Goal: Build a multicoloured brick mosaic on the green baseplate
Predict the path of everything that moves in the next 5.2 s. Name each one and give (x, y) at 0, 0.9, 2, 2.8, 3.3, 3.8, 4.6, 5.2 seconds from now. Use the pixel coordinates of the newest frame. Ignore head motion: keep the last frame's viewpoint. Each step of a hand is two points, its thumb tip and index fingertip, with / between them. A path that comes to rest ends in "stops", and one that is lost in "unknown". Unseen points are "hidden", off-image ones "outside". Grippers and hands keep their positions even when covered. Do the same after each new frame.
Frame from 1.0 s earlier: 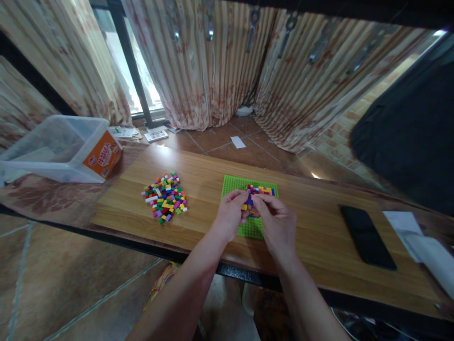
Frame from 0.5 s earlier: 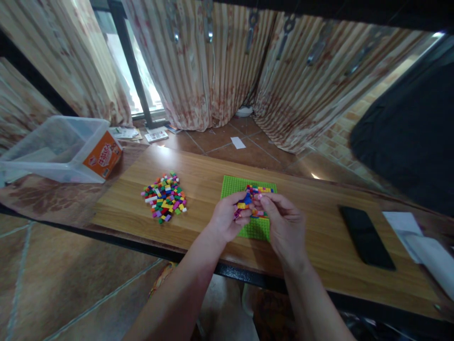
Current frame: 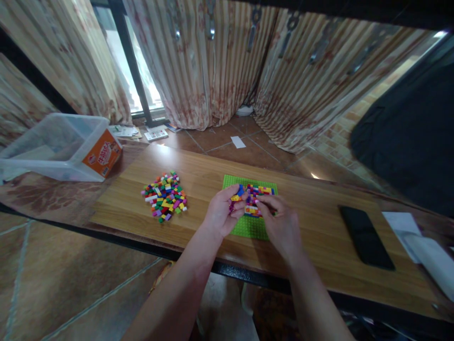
handful of multicoloured bricks: (236, 198) (235, 198) (237, 200) (243, 206) (235, 199) (241, 210) stops
small blue brick: (240, 191) (240, 192) (241, 194) (248, 202) (239, 194) hidden hidden hidden
small yellow brick: (236, 198) (235, 198) (237, 200) (243, 206) (234, 200) hidden hidden hidden
left hand: (241, 186)/(240, 192) (240, 186)/(238, 192) (245, 187)/(239, 195) (252, 195)/(248, 201) (239, 190)/(236, 196) (245, 197)/(244, 203) stops

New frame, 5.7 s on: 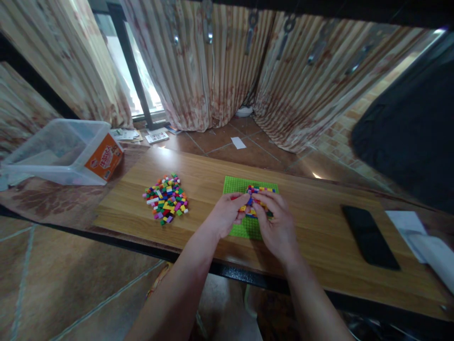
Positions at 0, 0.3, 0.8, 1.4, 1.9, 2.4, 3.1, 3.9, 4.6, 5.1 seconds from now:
handful of multicoloured bricks: (243, 208) (244, 212) (244, 213) (234, 199) (237, 201) (240, 203) (242, 206) (244, 208) (239, 200) (243, 204)
small yellow brick: (243, 208) (244, 212) (244, 213) hidden hidden hidden (243, 204) (253, 203) (263, 203) (257, 208)
left hand: (256, 193)/(249, 203) (259, 196)/(252, 207) (256, 196)/(252, 209) (244, 197)/(245, 206) (247, 201)/(245, 211) (249, 201)/(247, 212) (247, 191)/(246, 201) (252, 190)/(252, 204) (254, 195)/(256, 202) (256, 202)/(256, 211)
right hand: (257, 204)/(251, 197) (254, 207)/(250, 203) (254, 209)/(251, 207) (260, 204)/(259, 205) (258, 204)/(256, 205) (258, 204)/(255, 206) (248, 210)/(245, 203) (270, 199)/(265, 200) (263, 205)/(265, 201) (256, 210)/(257, 202)

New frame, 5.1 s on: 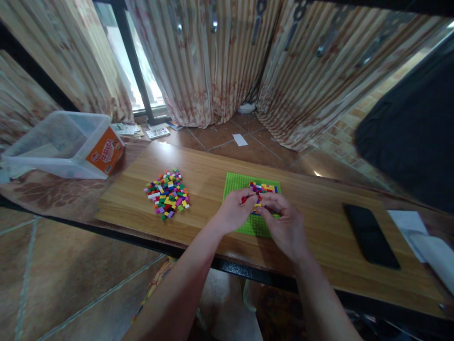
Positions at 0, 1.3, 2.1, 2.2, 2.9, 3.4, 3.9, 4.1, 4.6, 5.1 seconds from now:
handful of multicoloured bricks: (244, 201) (235, 193) (235, 194) (236, 194) (240, 195) (242, 197) (237, 194) stops
left hand: (258, 198)/(258, 208) (245, 190)/(244, 202) (246, 191)/(245, 203) (248, 192)/(246, 203) (262, 190)/(252, 202) (264, 190)/(257, 203) (251, 188)/(250, 199) stops
right hand: (258, 206)/(258, 198) (263, 202)/(263, 198) (265, 198)/(267, 194) (265, 198)/(267, 195) (266, 200)/(259, 193) (262, 202)/(257, 198) (277, 202)/(271, 200) (273, 204)/(269, 203) (269, 202)/(268, 205) (274, 200)/(272, 202)

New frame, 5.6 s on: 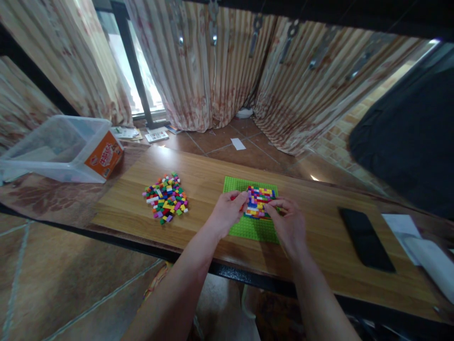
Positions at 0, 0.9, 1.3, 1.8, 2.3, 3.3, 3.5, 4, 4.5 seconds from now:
handful of multicoloured bricks: (233, 199) (245, 210) (245, 210) (245, 214) (243, 208) stops
small orange brick: hidden (246, 209) (248, 211) (263, 208) (276, 205) (271, 207) stops
left hand: (251, 190)/(247, 204) (253, 189)/(252, 203) (256, 194)/(253, 206) (257, 197)/(253, 207) (250, 196)/(254, 203) stops
right hand: (266, 204)/(267, 206) (247, 213)/(243, 207) (252, 210)/(246, 210) (251, 210)/(248, 212) (278, 202)/(276, 203) (273, 209)/(269, 207) (273, 210)/(269, 207) (272, 210)/(269, 210) (270, 211)/(265, 209)

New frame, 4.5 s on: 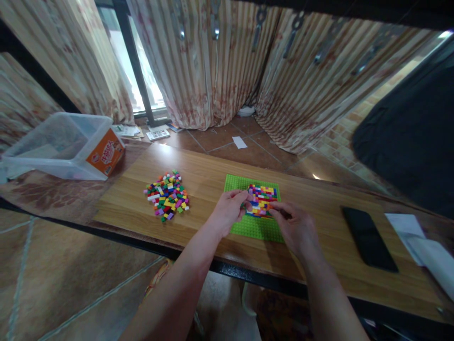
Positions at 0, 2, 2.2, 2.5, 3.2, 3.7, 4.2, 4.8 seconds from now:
handful of multicoloured bricks: (243, 206) (242, 206) (242, 206) (243, 208) (247, 209) (248, 215) hidden hidden
small red brick: hidden hidden hidden hidden (246, 205) (249, 211) (265, 204) (293, 198)
left hand: (248, 194)/(253, 201) (245, 183)/(252, 201) (244, 184)/(253, 201) (245, 185)/(253, 202) (247, 181)/(261, 208) (254, 183)/(258, 211) (271, 202)/(259, 210) (261, 194)/(250, 203)

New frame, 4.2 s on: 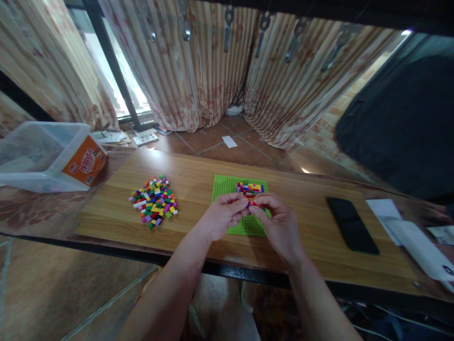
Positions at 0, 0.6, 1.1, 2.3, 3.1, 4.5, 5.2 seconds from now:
small red brick: (251, 202) (278, 194) (277, 197) (267, 201) (264, 200) hidden hidden
small purple brick: hidden hidden hidden hidden hidden (247, 204) (264, 198)
left hand: (255, 199)/(246, 208) (246, 192)/(237, 202) (244, 194)/(235, 201) (240, 193)/(234, 202) (239, 192)/(233, 202) (252, 201)/(247, 204) (245, 201)/(250, 201)
right hand: (252, 206)/(251, 206) (277, 196)/(279, 194) (275, 200)/(275, 195) (265, 202)/(265, 204) (265, 202)/(264, 204) (248, 207)/(246, 204) (266, 200)/(262, 194)

